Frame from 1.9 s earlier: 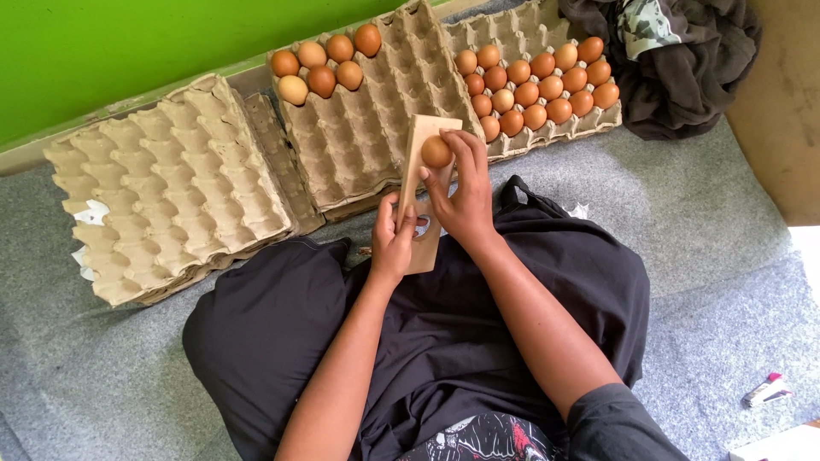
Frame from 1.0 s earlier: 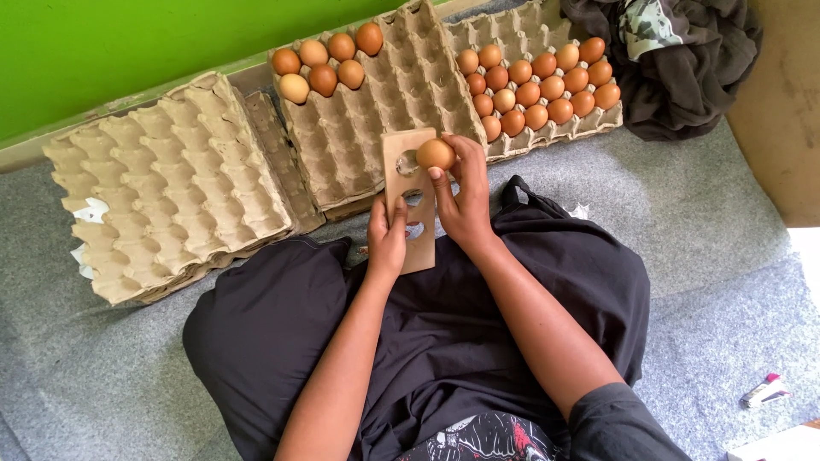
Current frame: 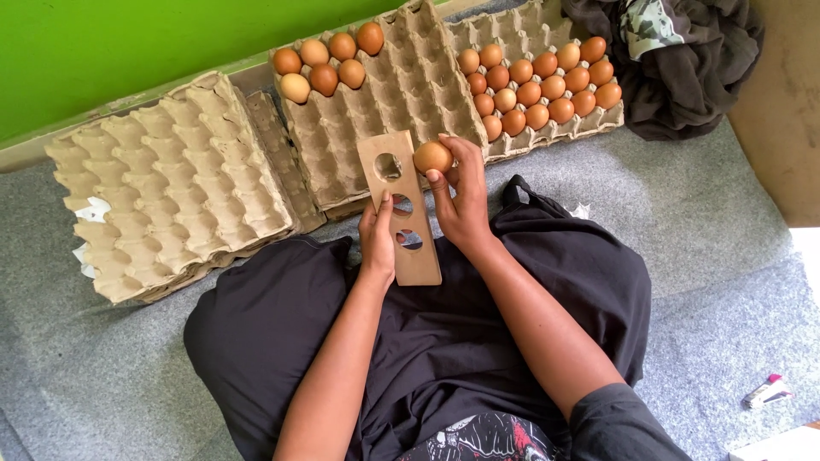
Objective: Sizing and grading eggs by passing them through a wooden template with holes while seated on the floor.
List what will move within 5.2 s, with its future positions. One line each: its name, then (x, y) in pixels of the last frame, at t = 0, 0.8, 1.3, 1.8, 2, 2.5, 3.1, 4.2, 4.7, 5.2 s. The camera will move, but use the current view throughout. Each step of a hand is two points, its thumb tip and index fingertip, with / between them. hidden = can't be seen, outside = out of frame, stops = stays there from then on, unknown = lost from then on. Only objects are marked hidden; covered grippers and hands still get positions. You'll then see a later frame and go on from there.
wooden template with three holes: (400, 207) (410, 219) (414, 217) (414, 218) (407, 213) (396, 210) (398, 212) (406, 213) (418, 208) (419, 203)
brown egg: (432, 159) (423, 166) (426, 163) (427, 164) (423, 167) (395, 196) (399, 197) (542, 100) (535, 46) (520, 54)
left hand: (390, 188)/(397, 192) (403, 197)/(409, 203) (391, 198)/(426, 195) (391, 198)/(431, 194) (383, 200)/(418, 194) (359, 184)/(399, 178) (368, 191)/(403, 182) (434, 214)/(398, 190) (436, 216)/(414, 200) (436, 214)/(414, 195)
right hand: (435, 168)/(445, 137) (428, 178)/(435, 145) (423, 174)/(434, 142) (416, 178)/(431, 145) (414, 180)/(427, 147) (388, 212)/(394, 182) (391, 210)/(392, 182) (550, 94)/(566, 96) (540, 52)/(541, 30) (531, 51)/(523, 42)

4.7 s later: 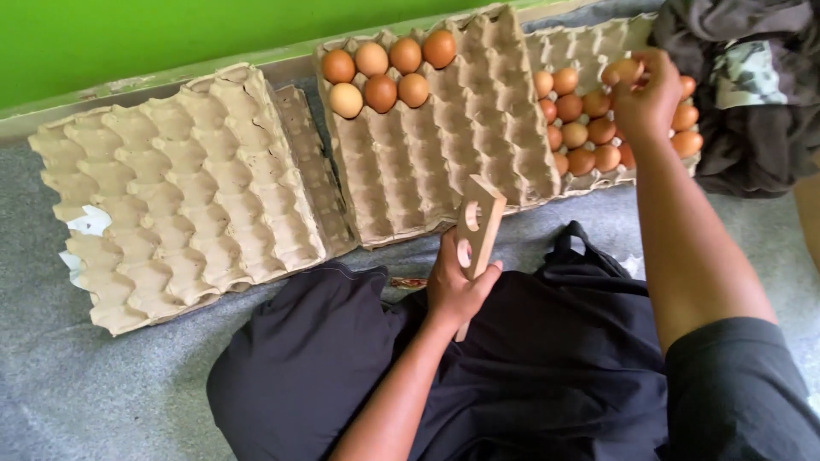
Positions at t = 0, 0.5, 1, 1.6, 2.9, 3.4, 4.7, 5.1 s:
wooden template with three holes: (474, 250) (477, 246) (477, 246) (475, 253) (430, 242) (456, 255) (464, 265) (463, 264)
brown egg: (621, 73) (596, 74) stops
brown egg: (413, 90) (413, 90) (413, 90) (431, 63) (525, 192) (520, 202) (481, 221) (484, 224)
left hand: (496, 265)/(468, 239) (498, 264)/(470, 234) (500, 263)/(470, 230) (501, 263)/(470, 227) (441, 225)/(418, 201) (456, 229)/(446, 214) (456, 225)/(468, 241) (467, 227)/(470, 240)
right hand: (626, 81)/(634, 56) (611, 74)/(602, 61) (457, 90)/(448, 73) (427, 82)/(430, 41) (547, 190)/(538, 184) (521, 214)/(545, 185) (506, 223)/(506, 192) (498, 229)/(487, 203)

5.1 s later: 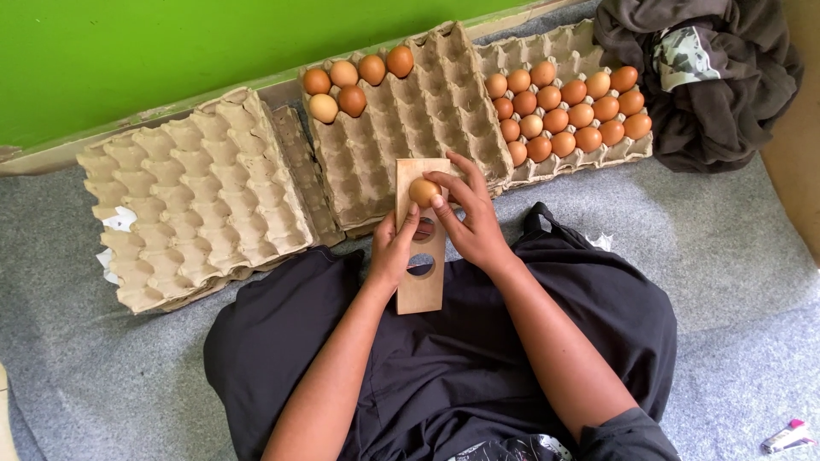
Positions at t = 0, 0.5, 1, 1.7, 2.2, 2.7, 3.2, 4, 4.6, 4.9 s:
wooden template with three holes: (420, 236) (422, 236) (423, 236) (407, 219) (396, 217) (421, 189) (425, 185) (423, 188) (408, 192) (412, 193)
brown egg: (424, 191) (425, 191) (427, 191) (410, 215) (393, 209) (420, 176) (424, 173) (422, 177) (406, 185) (413, 187)
left hand: (419, 201)/(427, 216) (420, 203)/(429, 218) (408, 200)/(429, 214) (377, 199)/(387, 189) (356, 197)/(371, 182) (300, 250)/(291, 253) (266, 246)/(254, 240) (352, 203)/(342, 208) (398, 206)/(394, 185) (406, 208)/(404, 187)
right hand: (436, 194)/(425, 173) (430, 198)/(426, 173) (424, 203)/(429, 172) (405, 232)/(404, 202) (419, 229)/(408, 213) (443, 207)/(436, 196) (444, 203)/(438, 192) (446, 209)/(437, 195) (431, 212)/(421, 195) (430, 215)/(441, 180)

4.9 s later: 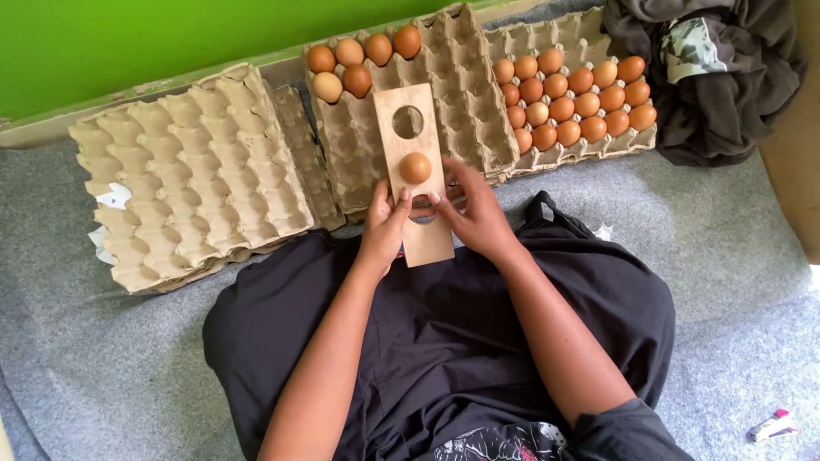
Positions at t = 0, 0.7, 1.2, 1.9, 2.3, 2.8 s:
wooden template with three holes: (414, 174) (433, 183) (394, 166) (399, 167) (395, 163) (408, 165)
brown egg: (415, 168) (442, 175) (466, 170) (447, 178) (435, 184) (419, 203)
left hand: (408, 189)/(405, 168) (420, 193)/(421, 174) (368, 179)/(370, 162) (404, 185)/(378, 158) (395, 183)/(380, 160) (399, 189)/(390, 163)
right hand: (432, 196)/(444, 161) (436, 185)/(445, 156) (486, 160)/(463, 148) (466, 169)/(445, 149) (434, 196)/(435, 168) (414, 213)/(416, 193)

